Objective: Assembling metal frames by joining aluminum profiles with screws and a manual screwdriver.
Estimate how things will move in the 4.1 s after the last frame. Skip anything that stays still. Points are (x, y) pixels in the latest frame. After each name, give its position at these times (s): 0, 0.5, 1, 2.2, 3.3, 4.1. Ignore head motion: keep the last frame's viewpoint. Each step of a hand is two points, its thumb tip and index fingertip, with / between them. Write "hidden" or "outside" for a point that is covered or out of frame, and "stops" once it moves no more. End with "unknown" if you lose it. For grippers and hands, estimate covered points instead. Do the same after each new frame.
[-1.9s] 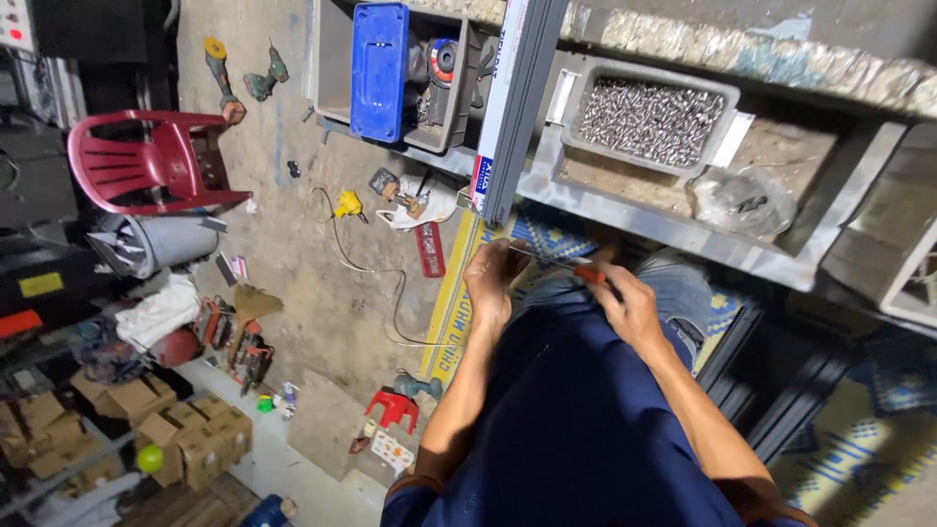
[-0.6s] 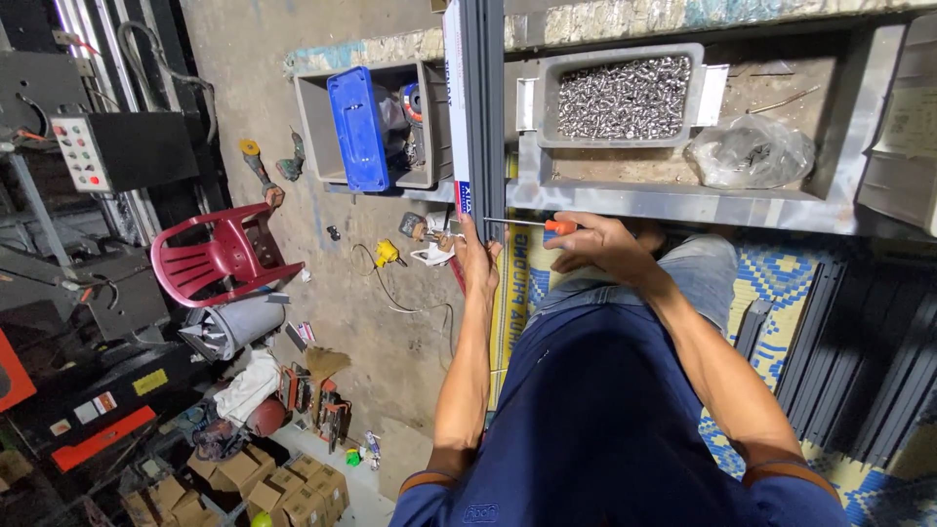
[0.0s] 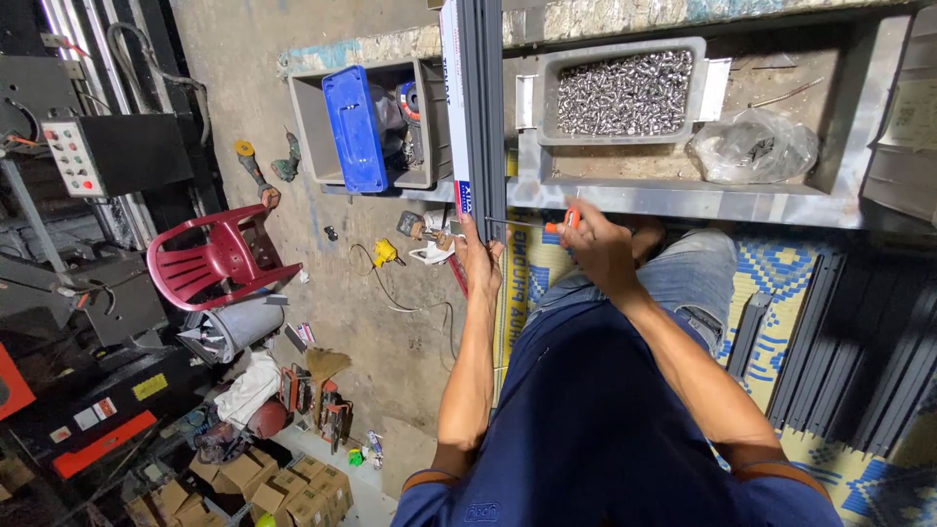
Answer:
orange T-handle screwdriver: (550, 228) (551, 231) (550, 233) (590, 219) (777, 207) (600, 264)
left hand: (463, 217)/(473, 222) (462, 219)/(468, 221) (462, 217)/(470, 221) (461, 212)/(470, 221) (633, 164)/(620, 161) (522, 259)/(525, 259)
right hand: (556, 226)/(566, 199) (557, 233)/(575, 195) (559, 228)/(577, 191) (598, 216)/(587, 247) (801, 224)/(802, 207) (619, 274)/(614, 261)

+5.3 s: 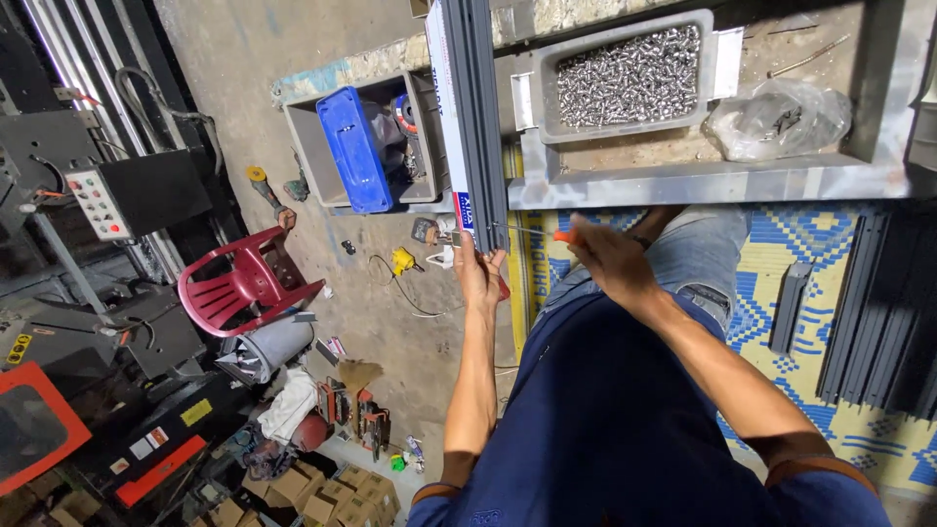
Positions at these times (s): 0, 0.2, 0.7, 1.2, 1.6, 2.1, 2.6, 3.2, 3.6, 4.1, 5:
orange T-handle screwdriver: (558, 236) (557, 232) (553, 237) (561, 236) (563, 233) (563, 235) (563, 237) (559, 246) (565, 237) (575, 232) (844, 132)
left hand: (463, 235)/(473, 240) (457, 235)/(470, 243) (458, 236)/(471, 246) (460, 235)/(471, 244) (460, 235)/(471, 245) (464, 237)/(476, 248) (462, 237)/(475, 248) (465, 236)/(477, 245) (472, 234)/(484, 242) (474, 226)/(485, 231) (658, 83)/(646, 79)
right hand: (568, 240)/(569, 220) (586, 259)/(560, 237) (564, 240)/(565, 217) (577, 238)/(570, 229) (582, 244)/(571, 232) (583, 222)/(575, 208) (572, 246)/(571, 228) (572, 256)/(563, 224) (582, 217)/(579, 273) (577, 222)/(585, 248) (878, 115)/(856, 129)

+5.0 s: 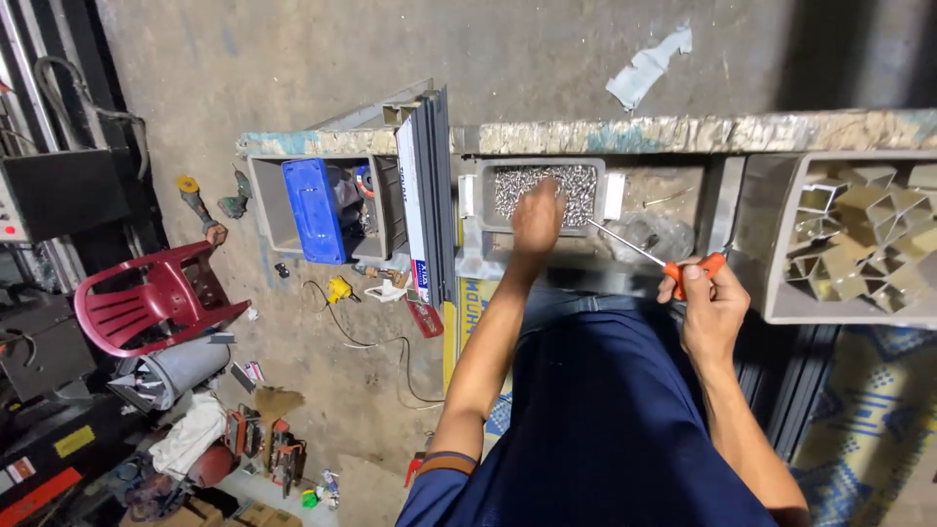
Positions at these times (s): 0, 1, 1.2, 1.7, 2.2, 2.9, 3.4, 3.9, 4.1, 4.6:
orange T-handle screwdriver: (669, 268) (635, 247) (632, 252) (595, 237) (518, 178) (485, 189) (504, 193) (512, 193) (506, 194) (499, 192)
gray aluminum profile with corner connectors: (427, 198) (427, 198) (427, 198) (427, 198) (419, 209) (407, 225) (413, 228) (412, 229) (408, 230) (404, 232)
left hand: (567, 197)/(560, 191) (545, 204)/(544, 195) (542, 207)/(538, 199) (477, 209)/(438, 187) (424, 213)/(394, 187) (417, 235)/(385, 196) (423, 242)/(386, 202) (427, 246)/(382, 208) stops
right hand: (686, 262)/(676, 267) (644, 257)/(640, 244) (637, 262)/(636, 247) (585, 243)/(586, 235) (527, 190)/(524, 175) (505, 211)/(491, 195) (532, 181)/(521, 179) (533, 189)/(532, 171) (515, 222)/(509, 204) (514, 221)/(507, 197)

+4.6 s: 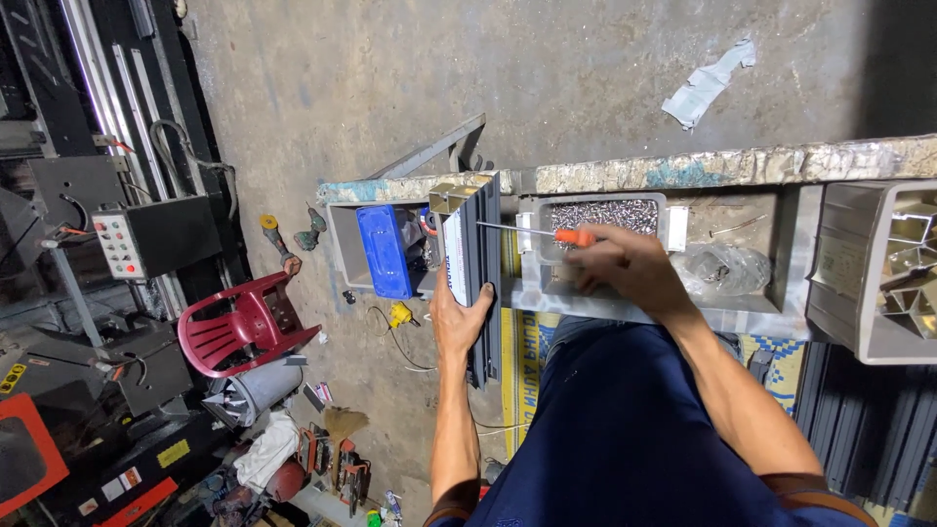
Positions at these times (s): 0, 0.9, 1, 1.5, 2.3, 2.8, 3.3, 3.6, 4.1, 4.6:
orange T-handle screwdriver: (561, 234) (592, 226) (632, 217) (716, 242) (695, 272) (675, 282) (633, 270) (598, 229) (556, 227) (556, 230)
gray aluminum profile with corner connectors: (470, 272) (475, 267) (475, 257) (480, 239) (487, 240) (487, 240) (487, 240) (480, 243) (474, 261) (472, 264)
left hand: (490, 288)/(448, 255) (491, 271)/(457, 244) (488, 263)/(455, 237) (491, 245)/(453, 222) (573, 241)/(572, 227) (573, 259)/(578, 258) (510, 248)/(492, 232) (493, 259)/(459, 236) (484, 284)/(453, 252) (485, 289)/(452, 258)
right hand: (577, 262)/(568, 238) (594, 239)/(596, 226) (640, 227)/(644, 222) (722, 252)/(722, 244) (713, 276)/(709, 279) (702, 286)/(696, 276) (638, 276)/(637, 269) (605, 239)/(607, 233) (565, 238)/(570, 230) (579, 221)/(568, 220)

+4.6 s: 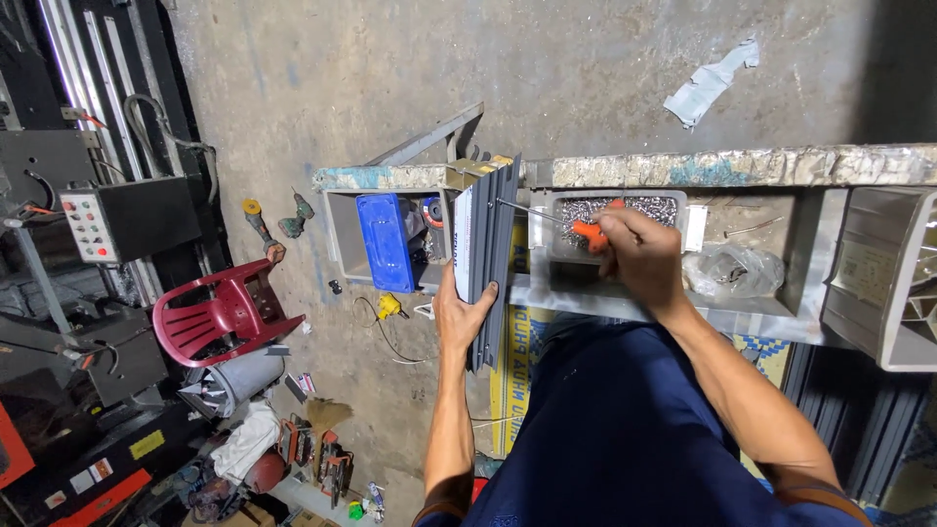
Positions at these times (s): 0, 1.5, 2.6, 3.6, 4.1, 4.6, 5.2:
orange T-handle screwdriver: (577, 227) (591, 204) (657, 250) outside outside outside outside
gray aluminum profile with corner connectors: (483, 259) (490, 244) (531, 266) (838, 332) hidden hidden hidden
left hand: (495, 285)/(461, 251) (499, 274)/(463, 245) (539, 289)/(508, 251) (809, 349)/(809, 266) unknown
right hand: (603, 218)/(590, 216) (613, 212)/(629, 166) (694, 254)/(717, 214) outside outside outside outside

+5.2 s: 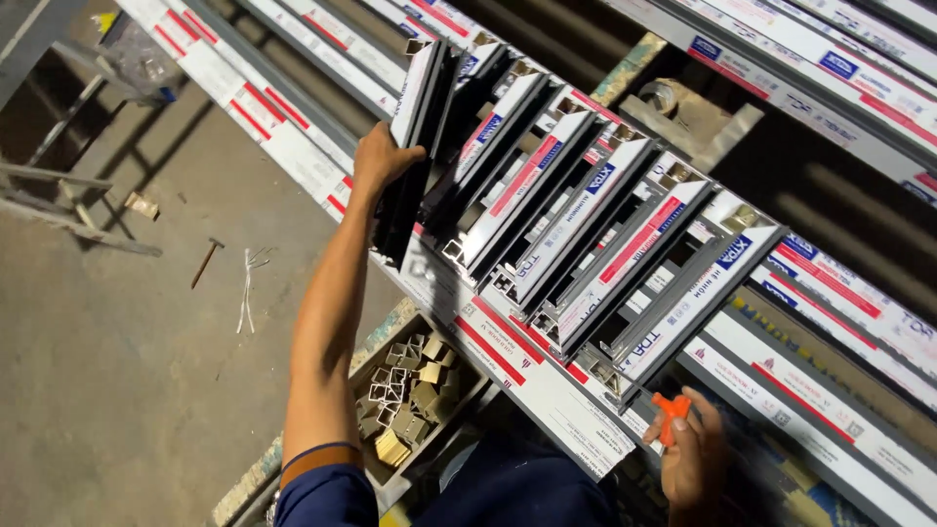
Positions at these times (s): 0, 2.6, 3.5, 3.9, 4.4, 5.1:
orange T-handle screwdriver: (663, 404) (658, 388) (453, 443) (411, 472) outside hidden
left hand: (422, 151)/(395, 138) (255, 257)/(253, 246) (387, 400)/(382, 391) (343, 459)/(330, 433) outside outside
right hand: (678, 423)/(680, 393) (655, 394)/(655, 375) (454, 446)/(456, 443) (413, 475)/(414, 464) outside outside

